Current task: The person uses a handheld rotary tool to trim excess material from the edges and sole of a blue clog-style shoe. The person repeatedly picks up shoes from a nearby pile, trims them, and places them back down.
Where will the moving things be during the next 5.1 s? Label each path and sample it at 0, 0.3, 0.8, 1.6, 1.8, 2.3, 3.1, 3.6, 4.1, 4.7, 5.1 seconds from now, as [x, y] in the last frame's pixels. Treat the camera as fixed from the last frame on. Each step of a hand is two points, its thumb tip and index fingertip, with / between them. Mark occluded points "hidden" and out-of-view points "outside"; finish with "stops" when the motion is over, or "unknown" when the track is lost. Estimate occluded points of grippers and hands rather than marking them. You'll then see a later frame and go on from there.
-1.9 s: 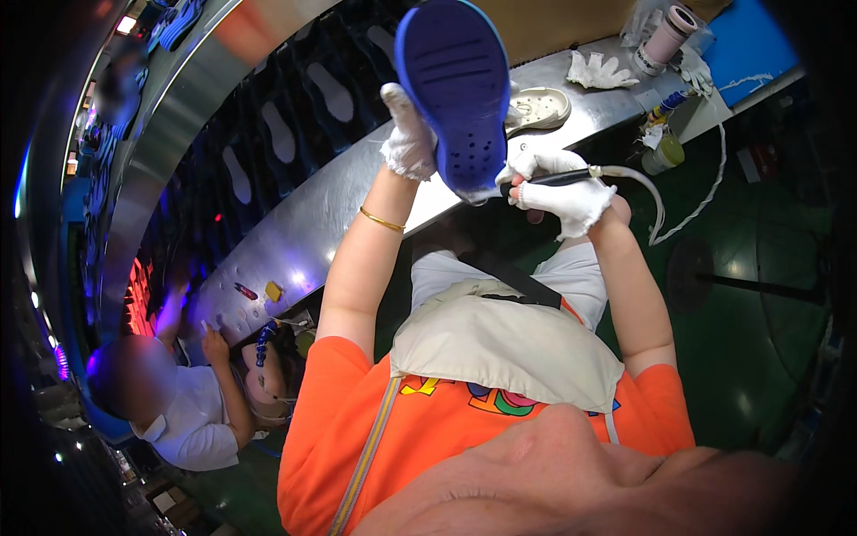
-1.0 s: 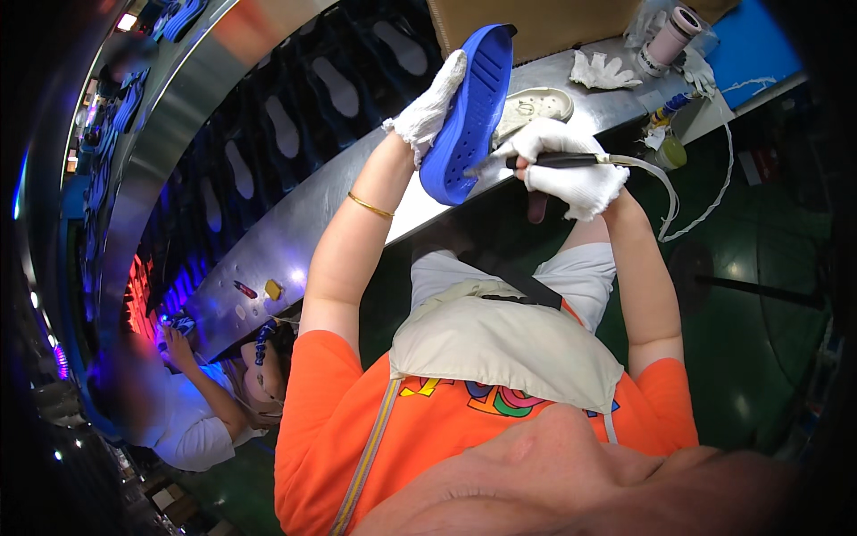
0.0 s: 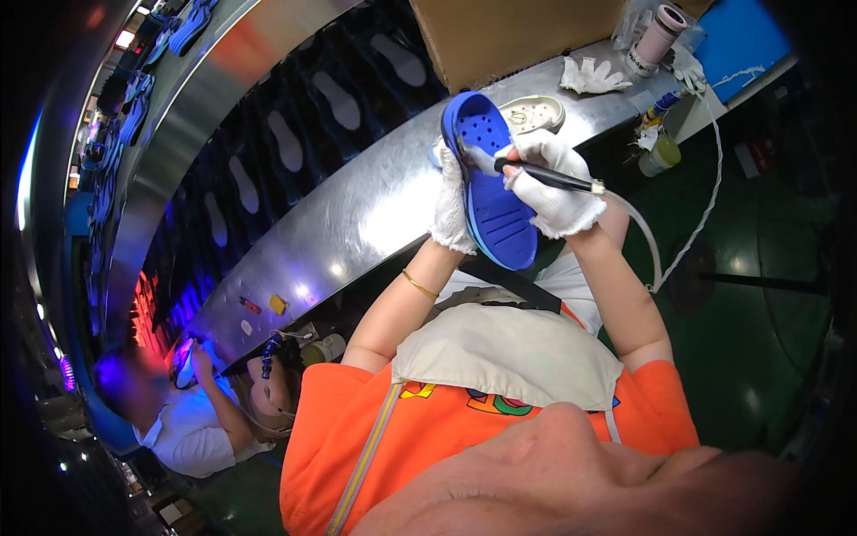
black pen-shaped brush tool with hose: [538, 173] [527, 191] [528, 186] [546, 167] [535, 186] [529, 199] [523, 187] [541, 166] [572, 156] [545, 157] [566, 105]
blue clog shoe sole: [489, 181] [476, 169] [462, 159] [469, 132] [460, 122] [457, 108] [493, 123] [501, 149] [494, 142] [475, 130] [486, 142]
left hand: [442, 151]/[498, 143] [423, 138]/[487, 127] [407, 138]/[462, 118] [419, 135]/[471, 118] [398, 134]/[473, 111] [396, 115]/[468, 98] [455, 89]/[496, 100] [491, 113]/[517, 131] [464, 97]/[508, 116] [422, 119]/[480, 112] [438, 128]/[499, 128]
right hand: [510, 173]/[511, 161] [501, 187]/[504, 173] [501, 189]/[503, 175] [521, 168]/[522, 160] [507, 194]/[508, 184] [505, 206]/[505, 200] [503, 206]/[499, 196] [517, 194]/[513, 186] [552, 175]/[550, 166] [518, 154]/[513, 150] [536, 97]/[541, 86]

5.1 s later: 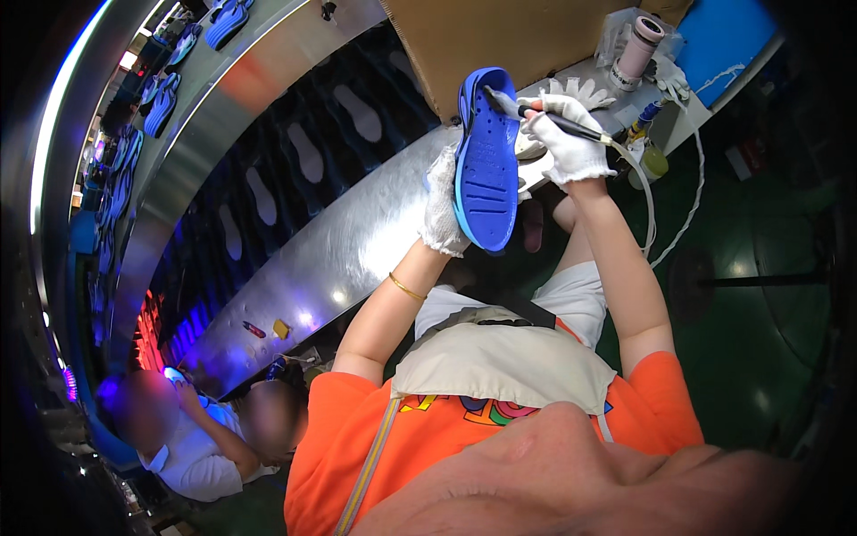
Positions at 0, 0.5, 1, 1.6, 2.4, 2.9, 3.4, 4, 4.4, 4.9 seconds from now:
black pen-shaped brush tool with hose: [557, 122] [555, 164] [595, 160] [553, 172] [571, 167] [540, 179] [518, 227] [541, 254] [515, 245] [524, 220]
blue clog shoe sole: [487, 161] [465, 133] hidden hidden hidden hidden hidden hidden hidden hidden
blue clog shoe sole: [228, 25] [228, 25] [228, 25] [222, 18] [357, 102] [489, 220] [482, 223] [492, 244] [448, 184] [416, 148]
left hand: [445, 149]/[498, 148] [419, 114]/[471, 120] outside [235, 17]/[228, 11] [354, 108]/[370, 93] [426, 185]/[485, 163] [426, 183]/[477, 169] [444, 219]/[503, 224] [398, 185]/[473, 162] [339, 170]/[441, 119]
right hand: [530, 116]/[534, 107] [538, 163]/[533, 151] [574, 161]/[578, 147] [532, 179]/[532, 164] [551, 165]/[554, 147] [514, 179]/[518, 160] [495, 227]/[496, 211] [520, 257]/[521, 248] [493, 246]/[497, 239] [498, 226]/[500, 218]

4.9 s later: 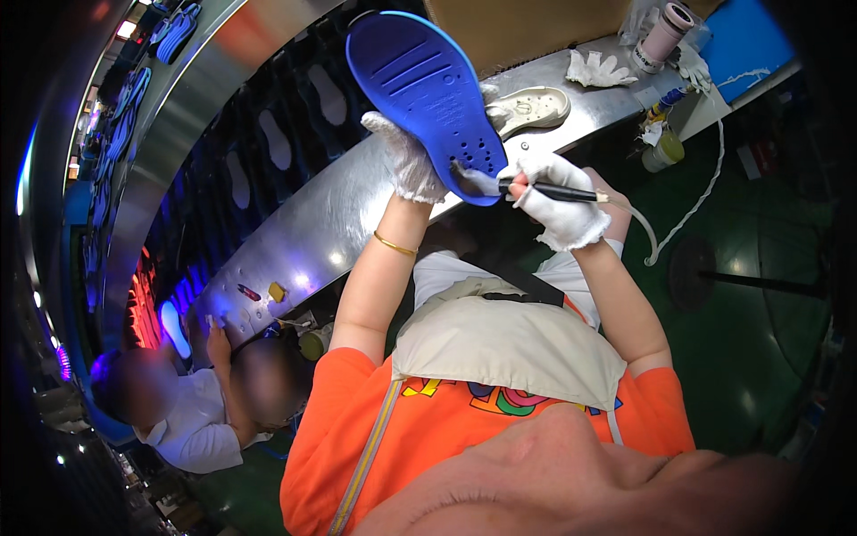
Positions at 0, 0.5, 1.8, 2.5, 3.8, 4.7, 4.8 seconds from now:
black pen-shaped brush tool with hose: [542, 190] [545, 181] [558, 141] [539, 168] [520, 179] [541, 175] [530, 187]
blue clog shoe sole: [431, 105] [481, 102] [422, 132] [487, 155] [469, 110] [462, 92] [463, 90]
left hand: [345, 125]/[460, 76] [421, 79]/[499, 83] [383, 88]/[446, 94] [431, 120]/[491, 110] [430, 126]/[479, 105] [394, 108]/[466, 80] [397, 105]/[466, 83]
right hand: [514, 193]/[516, 185] [519, 199]/[518, 189] [533, 148]/[535, 129] [512, 169]/[514, 147] [496, 178]/[499, 163] [517, 176]/[516, 166] [507, 192]/[504, 183]

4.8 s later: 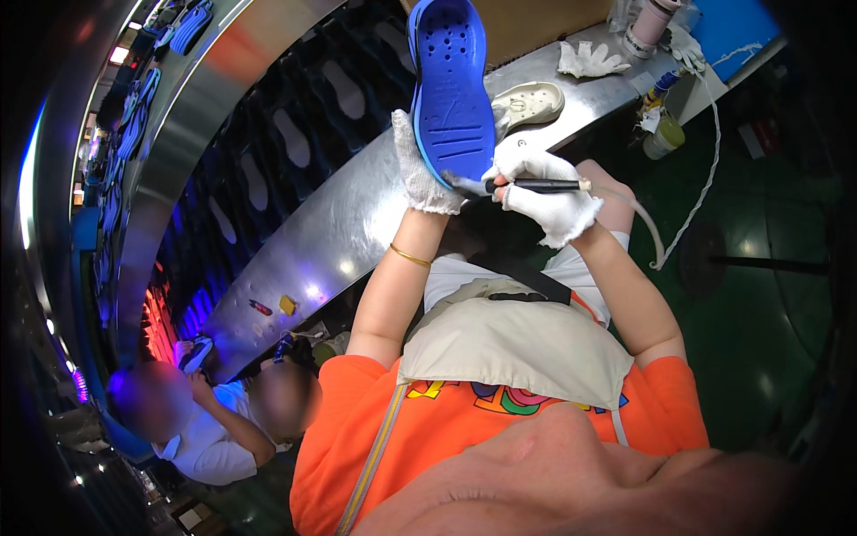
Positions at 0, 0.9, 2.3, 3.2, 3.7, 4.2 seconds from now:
black pen-shaped brush tool with hose: [528, 185] [524, 169] [543, 157] [543, 131] [623, 124] [563, 142]
blue clog shoe sole: [451, 94] [500, 113] [473, 125] [468, 122] outside hidden
left hand: [389, 114]/[456, 86] [457, 82]/[502, 91] [435, 126]/[475, 112] [421, 113]/[478, 104] outside [200, 2]/[199, 3]
right hand: [505, 192]/[501, 184] [507, 189]/[501, 179] [509, 161]/[508, 150] [522, 129]/[513, 120] [590, 123]/[602, 105] [533, 152]/[538, 133]

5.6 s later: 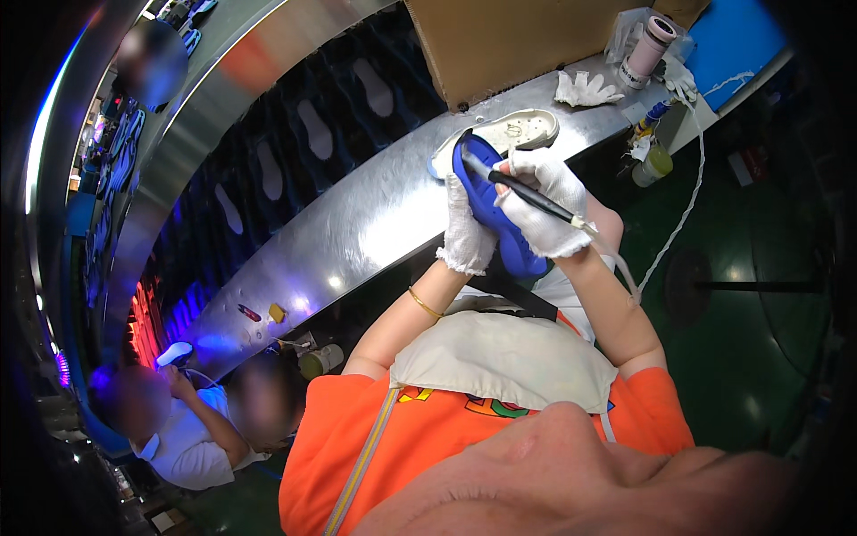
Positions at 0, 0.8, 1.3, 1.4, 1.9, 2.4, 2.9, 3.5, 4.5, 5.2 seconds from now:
black pen-shaped brush tool with hose: [525, 193] [545, 238] [519, 237] [521, 228] [520, 210] [515, 211] [520, 183] [535, 177] [498, 218] [513, 212]
blue clog shoe sole: [498, 204] [478, 235] [450, 175] [436, 167] [417, 136] [463, 144] [449, 154] [434, 181] [440, 172] [451, 155]
left hand: [443, 174]/[491, 156] [428, 201]/[493, 200] [397, 170]/[477, 151] [389, 165]/[457, 138] [349, 145]/[455, 103] [438, 107]/[481, 131] [450, 104]/[475, 126] [406, 150]/[455, 151] [386, 154]/[445, 136] [391, 159]/[454, 139]
right hand: [503, 189]/[507, 167] [521, 241]/[526, 231] [492, 238]/[498, 228] [493, 236]/[499, 225] [494, 222]/[494, 207] [497, 230]/[492, 218] [503, 203]/[499, 198] [510, 180]/[511, 167] [475, 220]/[476, 209] [488, 218]/[490, 205]

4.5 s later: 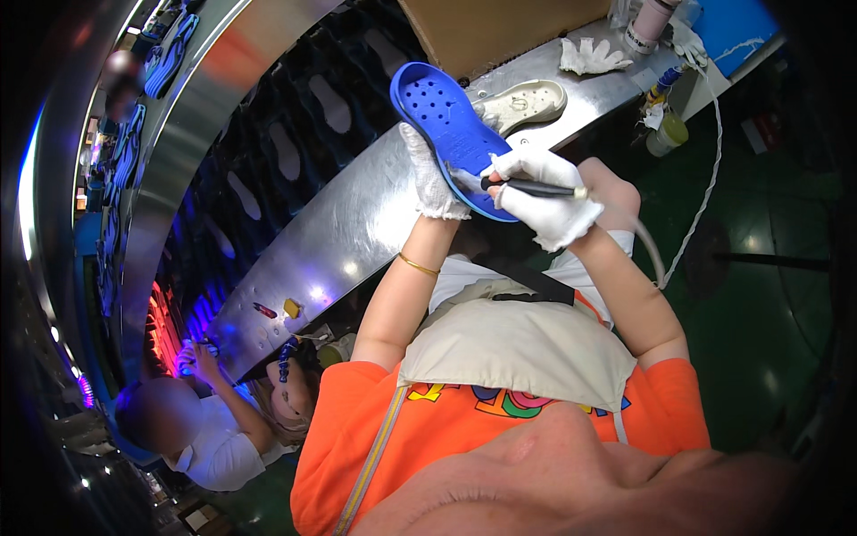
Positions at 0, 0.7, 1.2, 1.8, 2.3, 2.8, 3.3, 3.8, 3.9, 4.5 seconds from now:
black pen-shaped brush tool with hose: [522, 188] [538, 180] [546, 181] [544, 213] [529, 196] [526, 183] [563, 162] [593, 85] [580, 96] [560, 188]
blue clog shoe sole: [458, 142] [469, 121] [453, 107] [449, 92] [484, 107] [500, 135] [492, 154] [487, 153] [486, 155] [459, 137]
left hand: [399, 128]/[458, 108] [404, 134]/[468, 109] [388, 124]/[456, 92] [387, 96]/[460, 80] [435, 81]/[492, 86] [477, 99]/[506, 113] [481, 111]/[506, 123] [436, 125]/[510, 131] [435, 129]/[502, 132] [411, 119]/[468, 113]
right hand: [498, 190]/[498, 179] [512, 187]/[514, 173] [519, 188]/[517, 179] [520, 221]/[517, 211] [510, 213]/[508, 199] [509, 205]/[503, 196] [550, 190]/[544, 180] [571, 89]/[570, 76] [559, 94]/[556, 82] [546, 179]/[546, 178]

